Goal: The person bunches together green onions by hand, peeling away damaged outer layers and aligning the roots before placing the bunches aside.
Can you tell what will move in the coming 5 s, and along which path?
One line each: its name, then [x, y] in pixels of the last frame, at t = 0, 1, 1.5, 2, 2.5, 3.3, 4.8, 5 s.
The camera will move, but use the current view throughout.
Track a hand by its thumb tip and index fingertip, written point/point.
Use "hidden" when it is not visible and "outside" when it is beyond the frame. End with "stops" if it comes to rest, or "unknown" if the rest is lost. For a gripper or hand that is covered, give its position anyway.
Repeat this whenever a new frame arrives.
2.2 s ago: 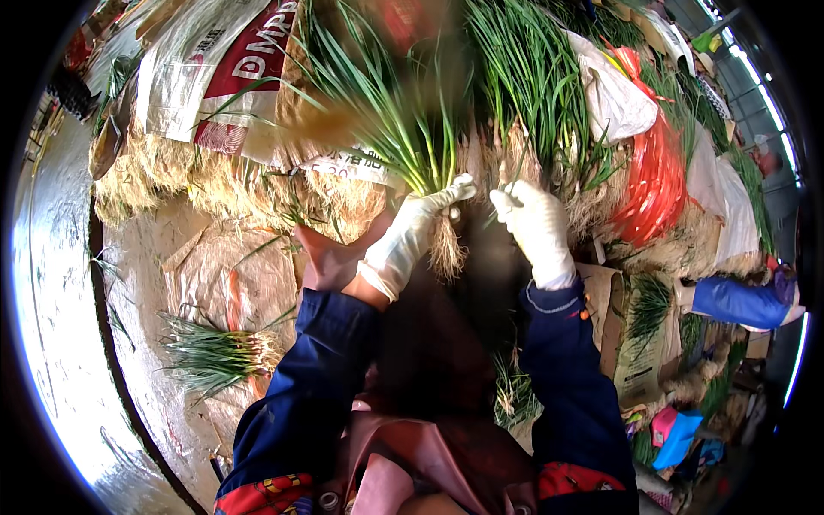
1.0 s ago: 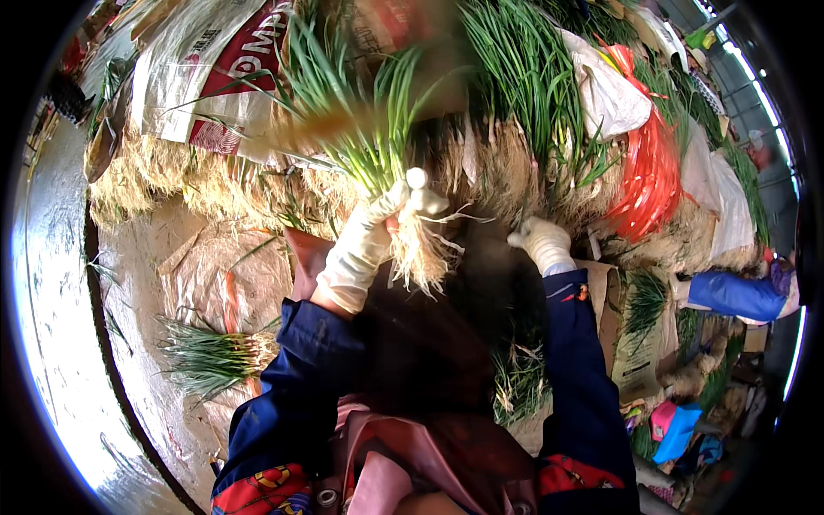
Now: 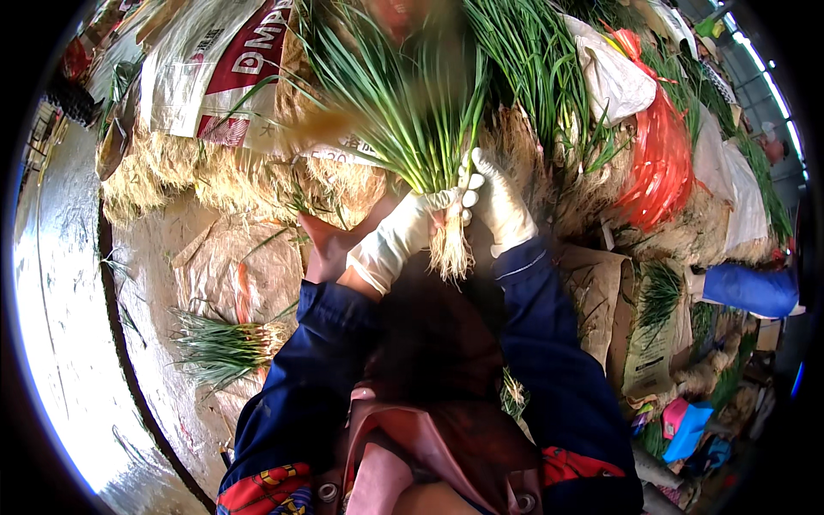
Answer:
bunch of green onions: [427, 148] [389, 117] [407, 119] [419, 133] [415, 131] [382, 120] [430, 136] [438, 137]
left hand: [457, 190]/[472, 176] [431, 138]/[439, 134] [443, 150]/[459, 145] [468, 176]/[474, 175] [446, 175]/[465, 173] [432, 148]/[445, 144] [469, 183]/[478, 175] [471, 184]/[481, 178]
right hand: [484, 151]/[471, 168] [505, 122]/[512, 124] [530, 125]/[545, 127] [471, 173]/[478, 174] [505, 176]/[509, 170] [510, 234]/[523, 222] [531, 146]/[533, 125] [496, 160]/[500, 149]

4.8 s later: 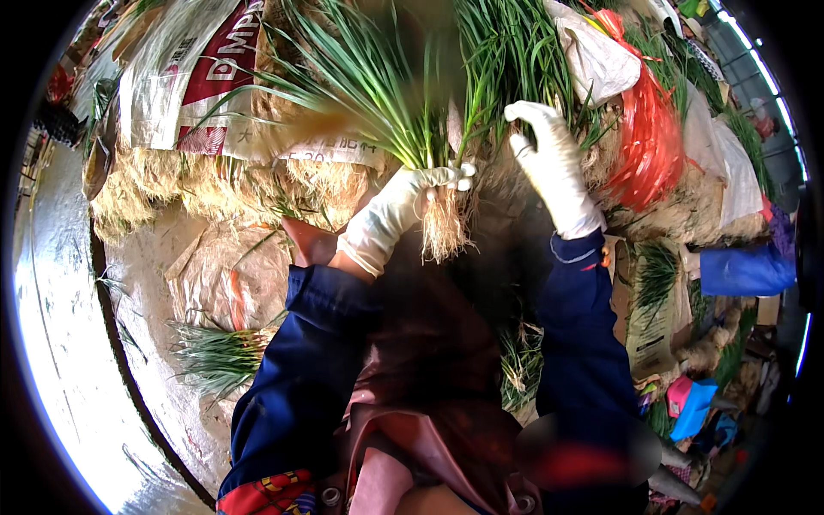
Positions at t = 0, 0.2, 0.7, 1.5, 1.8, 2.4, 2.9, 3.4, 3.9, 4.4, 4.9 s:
bunch of green onions: [415, 129] [422, 130] [416, 128] [400, 128] [410, 132] [398, 132] [402, 119] [413, 125] [398, 133] [401, 133] [413, 133]
left hand: [456, 174]/[465, 166] [458, 176]/[469, 169] [446, 170]/[457, 165] [447, 168]/[453, 164] [450, 177]/[453, 175] [411, 187]/[432, 174] [453, 154]/[462, 147] [454, 166]/[462, 162] [434, 179]/[442, 174] [434, 177]/[441, 175] [448, 182]/[456, 177]
right hand: [518, 134]/[519, 112] [483, 149]/[486, 138] [543, 144]/[539, 149] [462, 169]/[468, 171] [464, 178]/[464, 185] [503, 185]/[502, 194] [488, 166]/[500, 157] [469, 131]/[462, 143] [493, 185]/[502, 183] [444, 157]/[449, 161] [488, 176]/[495, 170]

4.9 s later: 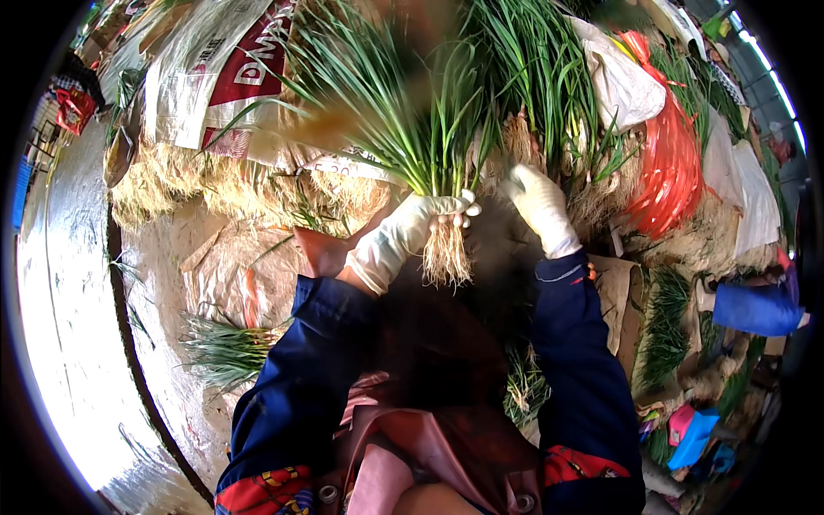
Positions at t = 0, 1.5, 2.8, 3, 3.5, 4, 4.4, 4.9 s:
bunch of green onions: [427, 152] [398, 141] [444, 150] [450, 152] [446, 148] [452, 145] [450, 147] [440, 150]
left hand: [460, 202]/[469, 197] [425, 187]/[436, 165] [482, 183]/[488, 186] [487, 189]/[489, 191] [479, 188]/[486, 193] [464, 187]/[477, 191] [475, 184]/[483, 186] [472, 189]/[473, 176]
right hand: [501, 196]/[508, 190] [591, 159]/[595, 154] [492, 213]/[502, 207] [497, 213]/[510, 201] [566, 133]/[558, 137] [524, 170]/[510, 169] [498, 156]/[492, 165] [548, 157]/[549, 156]

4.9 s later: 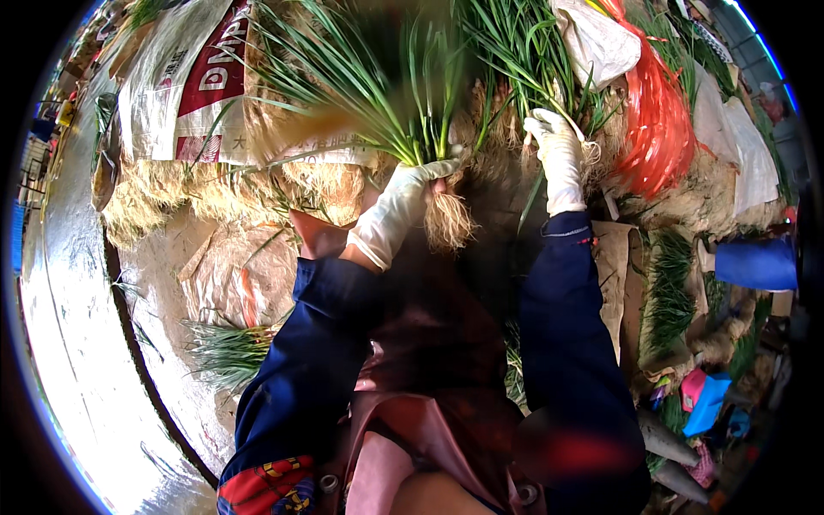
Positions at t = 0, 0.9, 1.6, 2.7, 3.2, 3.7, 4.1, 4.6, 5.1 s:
bunch of green onions: [412, 126] [414, 132] [428, 138] [429, 139] [430, 144] [423, 136] [431, 130] [441, 134] [448, 135]
left hand: [449, 162]/[449, 148] [447, 175]/[458, 172] [461, 180]/[473, 180] [463, 182]/[473, 181] [462, 188]/[470, 180] [456, 169]/[464, 164] [451, 166]/[464, 162] [466, 169]/[482, 165] [464, 172]/[474, 178]
right hand: [528, 122]/[529, 121] [482, 200]/[487, 201] [481, 154]/[478, 161] [477, 155]/[473, 141] [498, 144]/[503, 143] [490, 180]/[500, 168] [503, 140]/[513, 136] [492, 194]/[497, 190] [480, 177]/[483, 169]

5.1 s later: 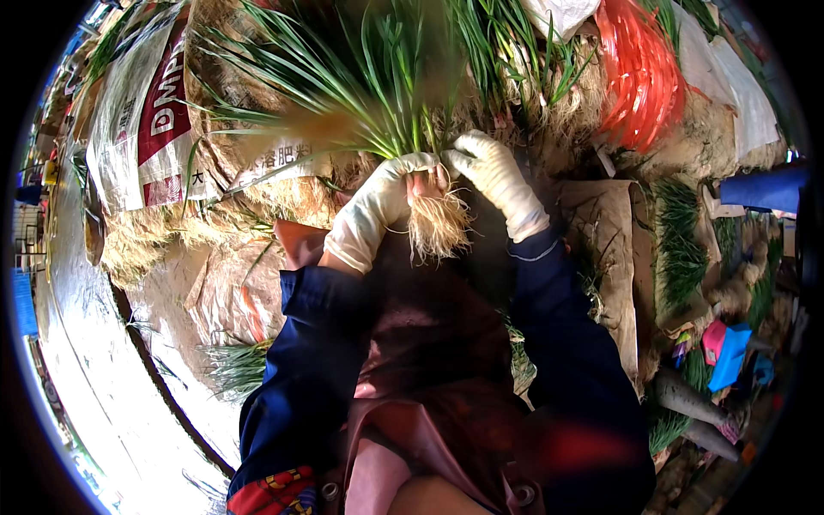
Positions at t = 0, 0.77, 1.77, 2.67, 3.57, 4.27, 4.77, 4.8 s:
bunch of green onions: [399, 122] [369, 126] [388, 121] [381, 122] [384, 126] [377, 128] [303, 92] [277, 88]
left hand: [421, 159]/[435, 163] [402, 153]/[419, 137] [418, 156]/[445, 148] [422, 163]/[439, 162] [418, 166]/[444, 156] [408, 166]/[434, 154] [312, 108]/[349, 94] [287, 88]/[320, 73]
right hand: [442, 160]/[446, 150] [498, 120]/[490, 114] [453, 157]/[456, 154] [448, 120]/[452, 117] [455, 140]/[436, 145] [466, 111]/[426, 119] [475, 171]/[492, 169] [481, 181]/[502, 175]

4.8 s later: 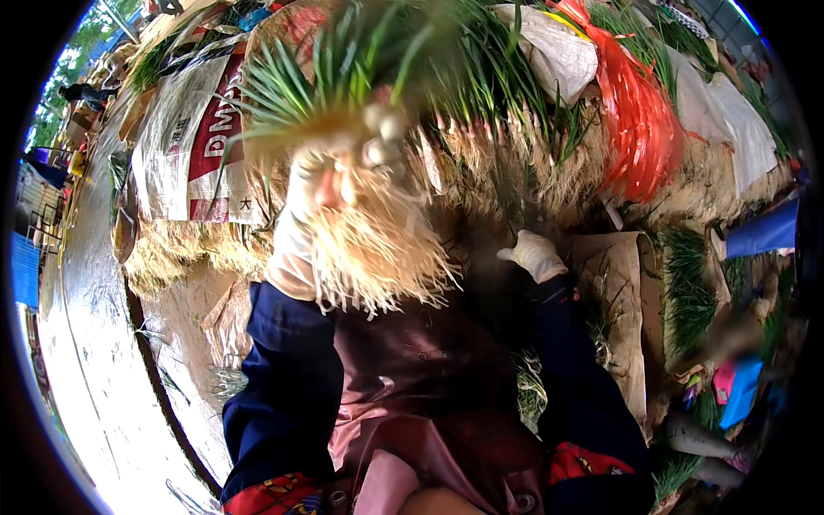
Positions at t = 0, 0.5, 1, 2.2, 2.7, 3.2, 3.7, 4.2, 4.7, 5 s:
bunch of green onions: [345, 135] [343, 133] [374, 175] [357, 171] [351, 166] [349, 177] [367, 175] [378, 163] [372, 156] [359, 167]
left hand: [353, 137]/[381, 129] [364, 143]/[380, 130] [409, 202]/[422, 201] [385, 195]/[409, 186] [395, 201]/[419, 193] [386, 205]/[408, 199] [393, 209]/[416, 202] [420, 206]/[433, 219] [423, 206]/[434, 226] [412, 207]/[426, 218]
right hand: [501, 235]/[520, 231] [443, 126]/[456, 125] [442, 196]/[442, 190] [454, 230]/[471, 228] [488, 108]/[499, 119] [437, 237]/[436, 222] [425, 169]/[420, 176] [453, 156]/[457, 159] [441, 170]/[442, 168] [445, 169]/[434, 173]

